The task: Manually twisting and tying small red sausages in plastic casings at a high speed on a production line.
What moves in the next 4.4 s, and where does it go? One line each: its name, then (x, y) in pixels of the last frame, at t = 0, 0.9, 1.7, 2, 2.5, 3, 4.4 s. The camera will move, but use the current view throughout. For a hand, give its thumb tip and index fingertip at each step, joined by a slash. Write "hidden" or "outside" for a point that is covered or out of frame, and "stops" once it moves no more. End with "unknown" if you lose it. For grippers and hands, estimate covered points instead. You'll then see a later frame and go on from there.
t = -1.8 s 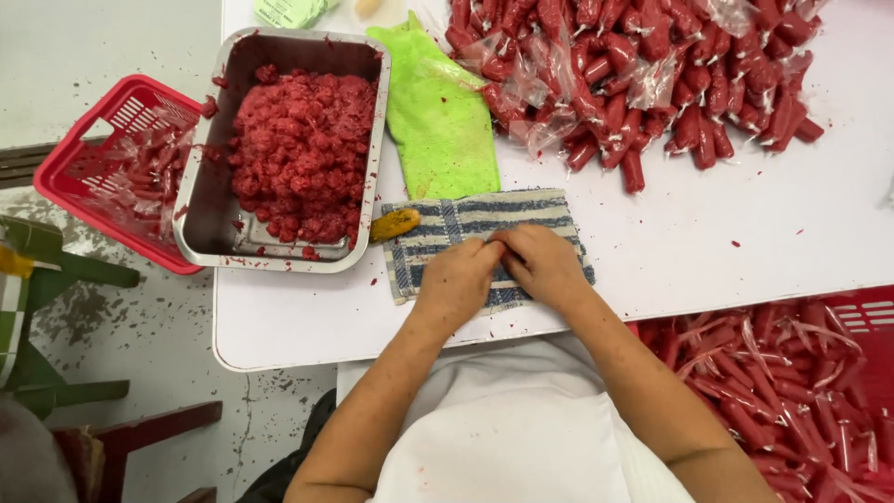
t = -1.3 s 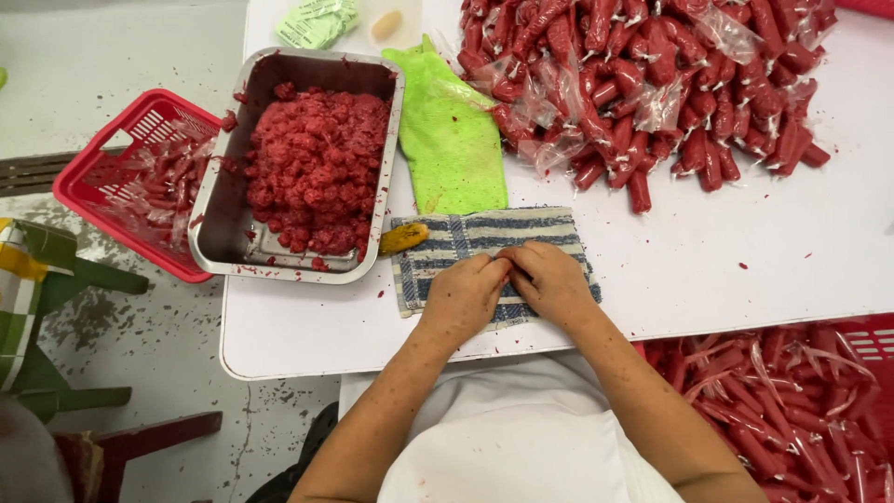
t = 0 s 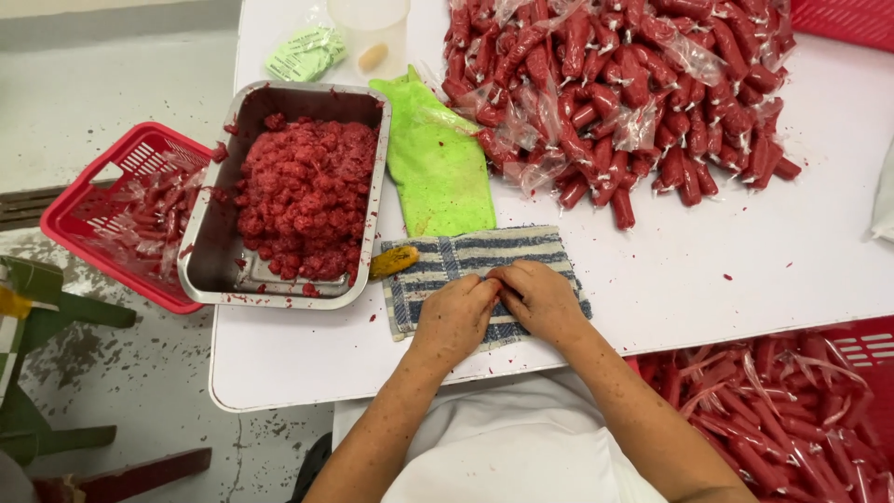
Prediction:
small yellow-handled knife: (393, 261) (393, 261) (393, 261) (393, 261) (393, 261) (393, 261) (508, 255)
red sausage in plastic casing: hidden hidden hidden outside (483, 236) (502, 282) (533, 239)
left hand: (491, 299)/(492, 295) (493, 299)/(494, 290) (489, 301)/(494, 292) (491, 300)/(495, 289) (459, 204)/(424, 150) (502, 164)/(509, 175) (488, 251)/(496, 240)
right hand: (500, 289)/(492, 275) (500, 290)/(492, 274) (530, 16)/(548, 26) outside (521, 104)/(505, 121) (498, 250)/(492, 250) (570, 224)/(571, 237)

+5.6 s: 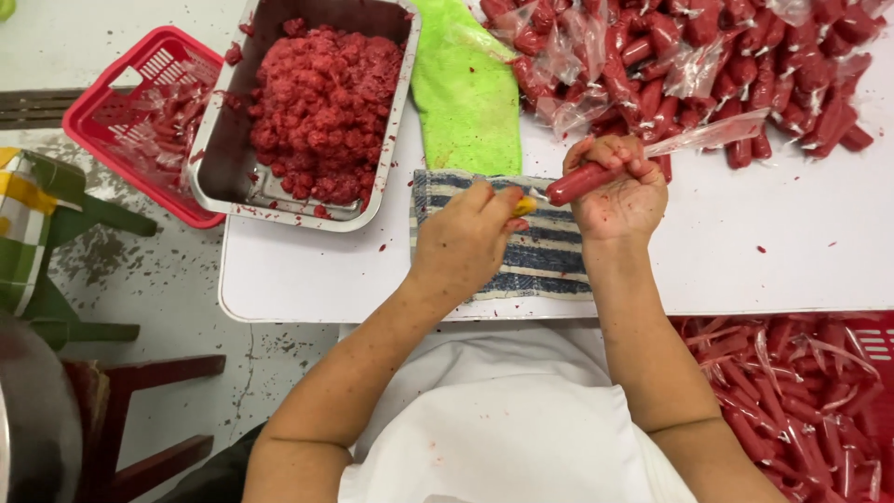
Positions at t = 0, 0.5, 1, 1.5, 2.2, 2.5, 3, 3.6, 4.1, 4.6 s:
small yellow-handled knife: (522, 205) (409, 165) stops
red sausage in plastic casing: (581, 182) (578, 175) (507, 222) (506, 288) (493, 180) (518, 241) (513, 250) (508, 246) hidden hidden
left hand: (515, 217)/(511, 191) (579, 173)/(590, 162) (413, 221)/(461, 183) (491, 314)/(489, 314) (515, 223)/(519, 231) (508, 238)/(509, 246) (520, 260)/(500, 245) (520, 244)/(523, 244) (526, 252)/(543, 240) (518, 235)/(527, 222)
right hand: (636, 165)/(632, 169) (554, 195)/(564, 200) (509, 222)/(509, 230) (515, 313)/(508, 318) (517, 205)/(516, 209) (523, 239)/(518, 245) (509, 254)/(503, 250) (507, 248)/(502, 212) (709, 382)/(707, 355) (590, 1)/(574, 4)

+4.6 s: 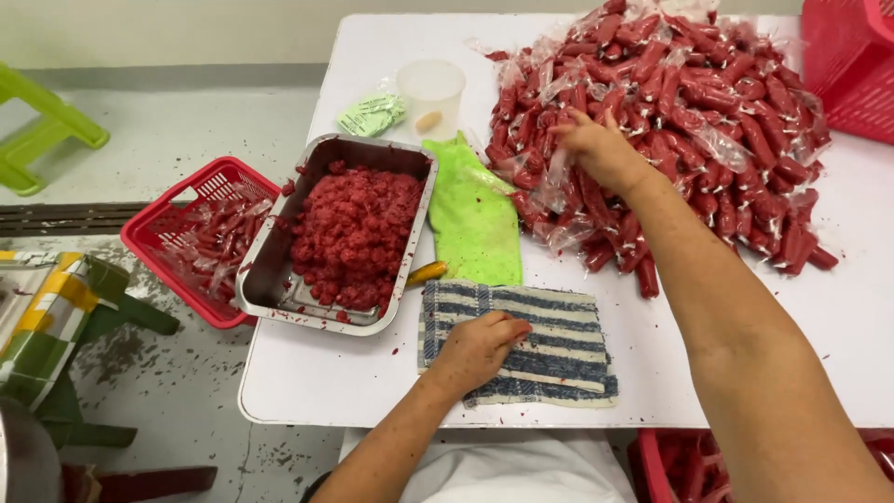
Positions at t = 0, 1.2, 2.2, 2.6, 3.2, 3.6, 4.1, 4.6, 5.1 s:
red sausage in plastic casing: hidden (525, 306) (514, 332) (484, 380) (408, 427) (409, 390) (510, 304) (532, 315) (505, 351)
left hand: (520, 334)/(528, 322) (477, 248)/(463, 209) (532, 340)/(510, 347) (496, 402)/(505, 366) (425, 424)/(417, 445) (413, 353)/(423, 378) (506, 294)/(518, 290) (496, 296)/(510, 296) (496, 402)/(501, 410)
right hand: (571, 152)/(558, 153) (548, 270)/(535, 269) (545, 323)/(535, 317) (536, 330)/(538, 347) (709, 193)/(669, 198) (412, 293)/(393, 310) (503, 312)/(506, 321) (544, 313)/(532, 328) (515, 385)/(520, 391)

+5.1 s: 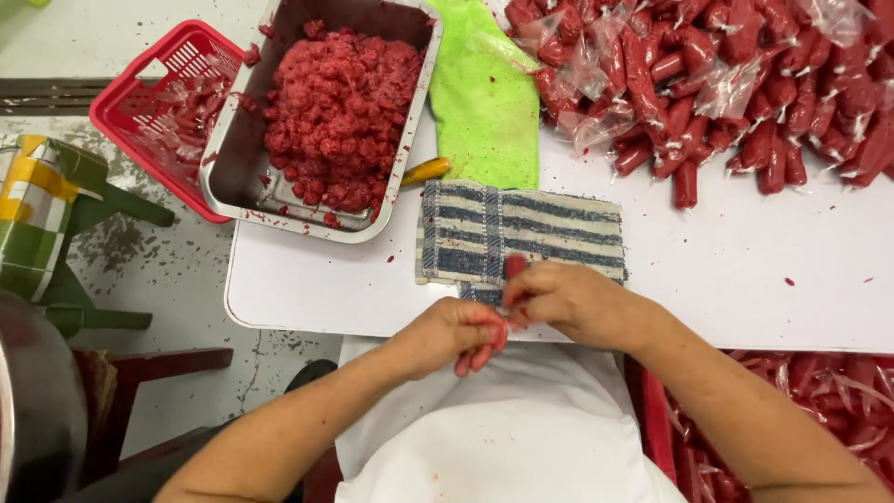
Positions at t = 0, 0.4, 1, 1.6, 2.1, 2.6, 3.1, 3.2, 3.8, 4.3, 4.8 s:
red sausage in plastic casing: (514, 277) (509, 306) (526, 259) (529, 272) (520, 262) (629, 386) hidden hidden hidden hidden hidden
red sausage in plastic casing: hidden hidden hidden hidden hidden hidden hidden hidden (593, 145) (524, 268) (482, 286)
left hand: (500, 328)/(505, 337) (518, 276)/(529, 274) (519, 249)/(520, 273) (528, 293)/(513, 270) (521, 267)/(526, 252) (588, 296)/(582, 302) (557, 278)/(562, 272) (551, 276)/(556, 271) (548, 220)/(522, 168) (540, 278)/(544, 273) (505, 294)/(472, 305)
right hand: (524, 318)/(528, 322) (546, 266)/(546, 268) (533, 252)/(531, 266) (526, 286)/(516, 282) (505, 273)/(532, 239) (608, 378)/(613, 401) (718, 54)/(718, 63) outside (634, 66)/(653, 11) (632, 229)/(561, 211) (509, 260)/(519, 275)

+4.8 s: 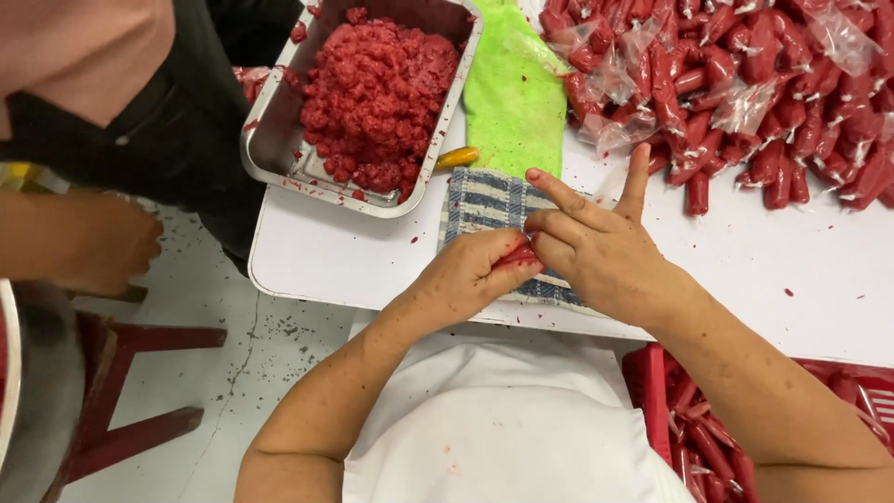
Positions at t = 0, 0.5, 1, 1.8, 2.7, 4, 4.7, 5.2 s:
red sausage in plastic casing: (514, 257) (473, 255) (370, 331) (553, 218) (539, 252) (555, 250) (526, 244) (582, 318)
left hand: (536, 264)/(503, 274) (483, 269)/(468, 277) (365, 335)/(391, 337) (558, 176)/(567, 199) (498, 303)/(504, 315) (552, 245)/(543, 255) (529, 250)/(516, 214) (563, 239)/(555, 246)
right hand: (542, 233)/(549, 250) (480, 239)/(490, 230) (478, 59)/(442, 32) (542, 227)/(541, 253) (508, 301)/(504, 296) (563, 254)/(548, 258) (516, 244)/(547, 207) (566, 287)/(551, 306)

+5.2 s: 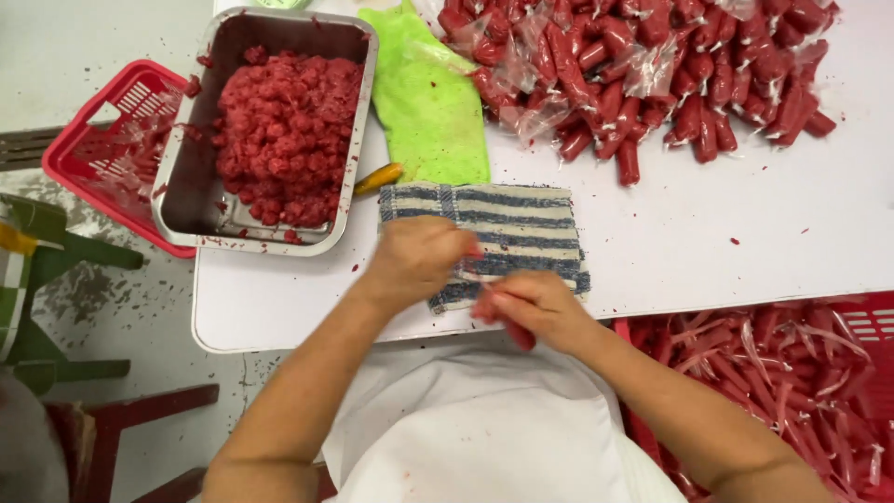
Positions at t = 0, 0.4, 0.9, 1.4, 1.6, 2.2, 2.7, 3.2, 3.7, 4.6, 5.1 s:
red sausage in plastic casing: hidden hidden (571, 127) (490, 223) (478, 248) (434, 272) (383, 330) (300, 391) (389, 319) (470, 249) (454, 309)
short red sausage in plastic casing: hidden hidden (513, 124) (484, 153) stops
left hand: (476, 253)/(476, 258) (512, 274)/(527, 249) (469, 239)/(475, 223) (500, 238)/(485, 198) (471, 261)/(481, 250) (472, 301)/(457, 253) (399, 346)/(422, 301) (311, 389)/(315, 397) (410, 280)/(405, 284) (368, 243)/(402, 231) (436, 320)/(438, 323)
right hand: (493, 298)/(486, 319) (638, 206)/(637, 188) (572, 82)/(573, 70) (547, 181)/(551, 138) (521, 235)/(497, 199) (454, 241)/(463, 258) (419, 277)/(426, 260) unknown

